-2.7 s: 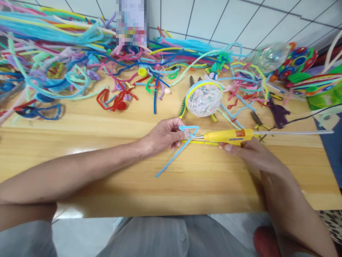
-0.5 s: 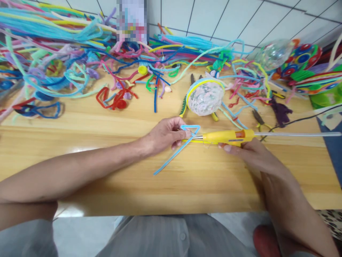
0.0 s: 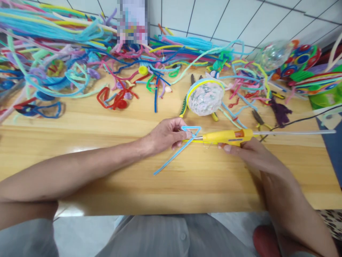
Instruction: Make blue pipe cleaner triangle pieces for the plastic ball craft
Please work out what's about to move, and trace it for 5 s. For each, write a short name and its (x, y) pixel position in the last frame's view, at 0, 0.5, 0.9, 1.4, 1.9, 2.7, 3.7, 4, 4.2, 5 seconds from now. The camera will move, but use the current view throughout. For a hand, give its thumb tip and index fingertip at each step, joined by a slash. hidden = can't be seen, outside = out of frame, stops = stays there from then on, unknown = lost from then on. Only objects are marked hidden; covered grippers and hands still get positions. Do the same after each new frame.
yellow hot glue gun: (228, 136) (228, 136) (229, 136) (227, 137) (235, 139) (220, 154) (220, 153) (219, 154) (219, 154) (223, 153)
left hand: (194, 136)/(186, 135) (194, 137)/(186, 136) (195, 138)/(186, 136) (194, 138)/(186, 138) (193, 137)/(186, 135) (190, 128)/(186, 129) stops
right hand: (221, 150)/(218, 148) (221, 149)/(219, 147) (223, 151)/(221, 149) (221, 149)/(219, 150) (226, 148)/(224, 148) (220, 155)/(214, 142) (220, 152)/(214, 142) (220, 153)/(213, 143) (220, 151)/(213, 143) (223, 153)/(216, 142)

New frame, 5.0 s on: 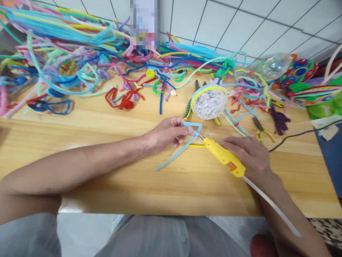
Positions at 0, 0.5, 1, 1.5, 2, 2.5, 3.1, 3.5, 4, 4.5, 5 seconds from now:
yellow hot glue gun: (224, 156) (237, 138) (231, 138) (230, 138) (231, 137) (243, 136) (235, 139) (233, 141) (232, 143) (238, 143) (232, 144)
left hand: (193, 131)/(189, 131) (197, 133)/(188, 134) (199, 137)/(192, 139) (201, 139)/(193, 141) (201, 139)/(194, 141) (201, 133)/(188, 134) (200, 135)/(189, 135) (200, 134)/(189, 136) stops
right hand: (225, 156)/(218, 145) (232, 147)/(230, 159) (230, 145)/(226, 157) (228, 144)/(224, 156) (229, 142)/(228, 156) (240, 144)/(230, 147) (230, 149)/(224, 150) (229, 150)/(224, 152) (226, 153)/(219, 151) (230, 153)/(224, 153) (224, 155)/(219, 152)

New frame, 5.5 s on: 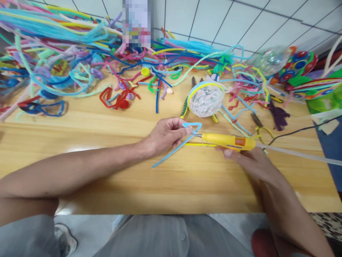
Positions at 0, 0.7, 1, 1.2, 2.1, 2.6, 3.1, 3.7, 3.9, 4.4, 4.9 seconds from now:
yellow hot glue gun: (229, 141) (232, 140) (231, 140) (230, 140) (236, 141) (235, 140) (233, 141) stops

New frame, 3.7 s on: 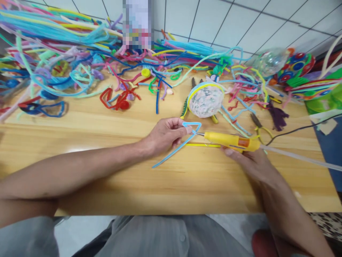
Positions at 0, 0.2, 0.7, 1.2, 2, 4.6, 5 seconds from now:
yellow hot glue gun: (232, 141) (232, 141) (232, 141) (231, 140) (232, 140) (316, 125) (316, 125)
bent light blue pipe cleaner: (189, 138) (189, 139) (189, 139) (189, 139) (189, 138) (192, 138) (190, 119)
left hand: (195, 131)/(186, 133) (195, 131)/(186, 133) (196, 131)/(186, 133) (198, 131)/(186, 133) (199, 132)/(185, 133) (203, 125)/(188, 131) (193, 102)/(185, 117)
right hand: (224, 150)/(220, 150) (224, 149)/(220, 150) (224, 150)/(220, 150) (224, 149)/(221, 150) (223, 149)/(220, 150) (274, 150)/(273, 146) (198, 140)/(198, 131)

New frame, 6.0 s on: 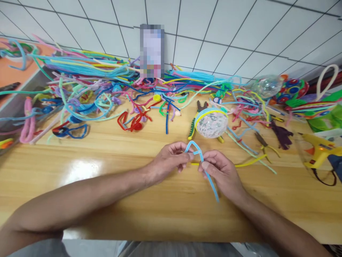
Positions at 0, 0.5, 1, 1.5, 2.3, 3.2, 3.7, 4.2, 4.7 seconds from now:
bent light blue pipe cleaner: (203, 160) (204, 161) (205, 163) (203, 164) (202, 164) (199, 170) (203, 173) (198, 162) (196, 156)
left hand: (198, 157)/(192, 155) (197, 159)/(194, 156) (196, 159)/(192, 154) (196, 160)/(194, 155) (195, 159)/(193, 156) (194, 165)/(194, 161) (195, 166)/(193, 164) (192, 169)/(189, 170) (191, 176)/(190, 176)
right hand: (200, 163)/(201, 161) (200, 162)/(200, 158) (202, 163)/(200, 159) (200, 165)/(199, 160) (203, 164)/(200, 157) (202, 168)/(194, 172) (203, 171)/(196, 172) (198, 164)/(199, 168) (195, 165)/(197, 163)

